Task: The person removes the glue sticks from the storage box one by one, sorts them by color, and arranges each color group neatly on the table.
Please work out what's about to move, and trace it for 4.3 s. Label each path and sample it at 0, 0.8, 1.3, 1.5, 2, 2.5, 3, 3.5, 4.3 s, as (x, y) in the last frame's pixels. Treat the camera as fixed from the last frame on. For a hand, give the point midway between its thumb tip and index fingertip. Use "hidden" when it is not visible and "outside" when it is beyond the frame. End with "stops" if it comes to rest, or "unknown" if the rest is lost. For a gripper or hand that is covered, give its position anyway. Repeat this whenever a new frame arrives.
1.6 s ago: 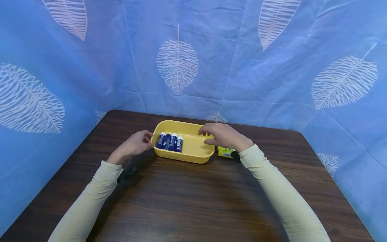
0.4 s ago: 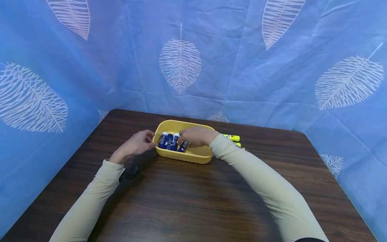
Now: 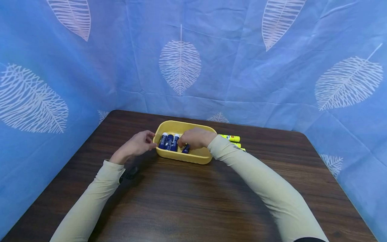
blue glue stick: (186, 148) (188, 140) (211, 123) (227, 122) (250, 132) (252, 138) (251, 141) stops
right hand: (190, 150) (193, 140) (217, 124) (232, 124) (255, 133) (258, 139) (256, 142) (255, 142) (248, 133)

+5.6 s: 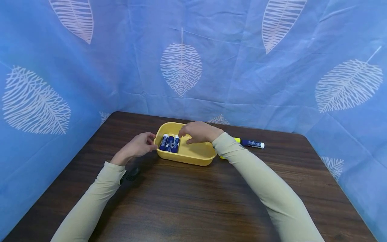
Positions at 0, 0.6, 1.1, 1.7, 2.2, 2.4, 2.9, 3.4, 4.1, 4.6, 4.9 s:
blue glue stick: (176, 145) (175, 147) (181, 149) (180, 137) (208, 129) (221, 131) (244, 141) (255, 146) (253, 150) stops
right hand: (187, 142) (181, 149) (186, 151) (188, 137) (213, 131) (225, 133) (249, 141) (260, 147) stops

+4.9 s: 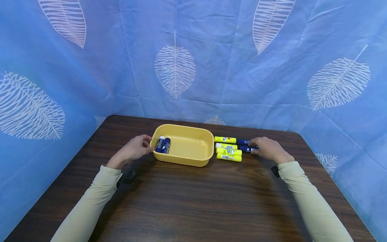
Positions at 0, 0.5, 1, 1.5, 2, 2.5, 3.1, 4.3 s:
blue glue stick: (166, 146) (166, 146) (166, 146) (166, 146) (172, 148) (176, 150) (176, 141) (239, 139)
right hand: (254, 149) (233, 135) (195, 132) (173, 144) (175, 147) (184, 147) (185, 141) (247, 141)

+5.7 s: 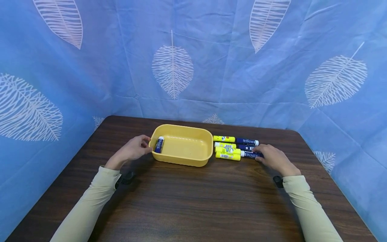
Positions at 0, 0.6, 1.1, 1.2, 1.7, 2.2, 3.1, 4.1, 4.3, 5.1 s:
blue glue stick: (159, 145) (159, 145) (159, 145) (159, 145) (159, 145) (159, 146) (167, 149) (187, 135) (207, 135) (251, 156)
right hand: (258, 156) (259, 156) (244, 139) (236, 135) (188, 135) (168, 148) (171, 148) (194, 137) (214, 137) (257, 156)

